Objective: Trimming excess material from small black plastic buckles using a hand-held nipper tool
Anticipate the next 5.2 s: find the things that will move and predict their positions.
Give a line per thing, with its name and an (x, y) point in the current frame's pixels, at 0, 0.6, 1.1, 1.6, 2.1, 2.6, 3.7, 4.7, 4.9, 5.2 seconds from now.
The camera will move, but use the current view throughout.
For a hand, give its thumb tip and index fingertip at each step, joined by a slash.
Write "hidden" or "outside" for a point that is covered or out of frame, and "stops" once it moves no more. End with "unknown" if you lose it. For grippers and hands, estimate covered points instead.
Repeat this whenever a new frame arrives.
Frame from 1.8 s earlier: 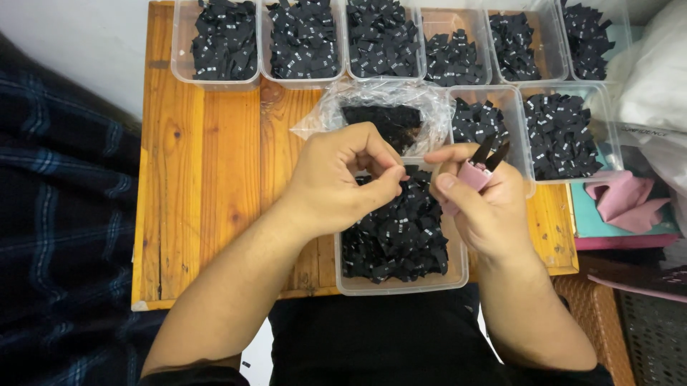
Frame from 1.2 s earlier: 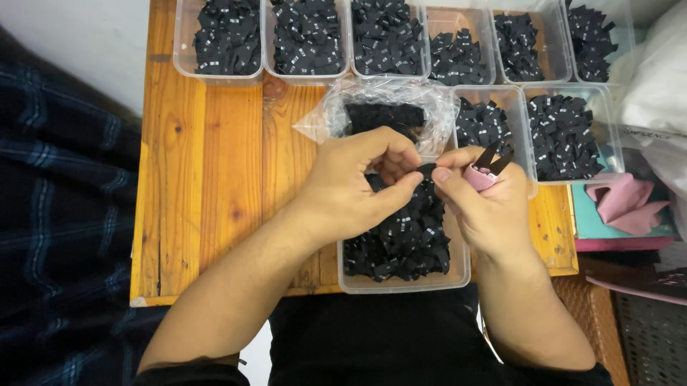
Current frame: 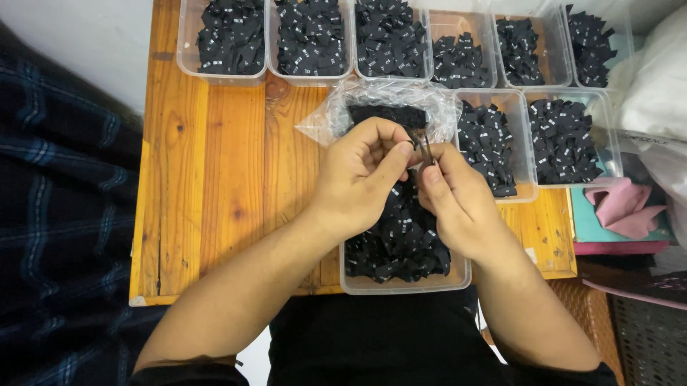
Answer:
pink-handled nipper with black blades: (427, 162) (428, 166) (427, 168) (425, 169) (424, 167) (423, 168) (420, 163) (405, 151) stops
small black tag-like piece: (412, 145) (416, 150) (418, 153) (418, 152) (415, 150) (416, 152) (414, 152) (398, 144) stops
left hand: (403, 144)/(410, 145) (406, 148)/(412, 145) (412, 151)/(415, 149) (412, 151)/(415, 151) (411, 151)/(413, 151) (411, 150)/(413, 153) (408, 152)/(410, 153) (393, 142)/(396, 148) stops
right hand: (435, 167)/(410, 170) (428, 168)/(413, 175) (431, 170)/(413, 180) (436, 170)/(411, 183) (435, 169)/(415, 186) (432, 169)/(417, 189) (428, 167)/(414, 186) (410, 152)/(413, 188) stops

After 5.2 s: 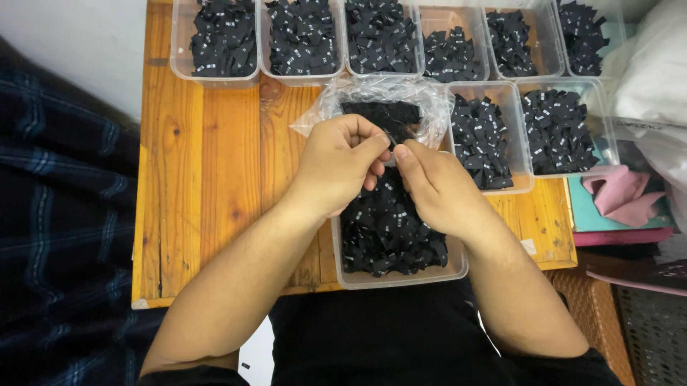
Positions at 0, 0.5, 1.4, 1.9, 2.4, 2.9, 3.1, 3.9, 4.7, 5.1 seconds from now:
pink-handled nipper with black blades: (396, 145) (397, 142) (444, 153) (443, 158) (451, 154) (457, 154) stops
small black tag-like piece: (390, 139) (391, 138) (405, 138) (403, 141) (409, 147) (414, 152) stops
left hand: (383, 139)/(389, 145) (386, 136)/(390, 142) (402, 146)/(408, 125) (403, 146)/(407, 131) (402, 143)/(408, 138) (408, 145)/(415, 132) (410, 154)/(412, 132) (411, 149)/(409, 142) (411, 154)/(417, 151) (410, 159)/(416, 151)
right hand: (401, 148)/(405, 182) (403, 144)/(406, 179) (416, 157)/(421, 139) (413, 161)/(414, 138) (423, 158)/(425, 141) (425, 153)/(424, 147) (426, 152)/(426, 146) (427, 147)/(427, 148) (426, 155)/(425, 148) (422, 151)/(424, 145)

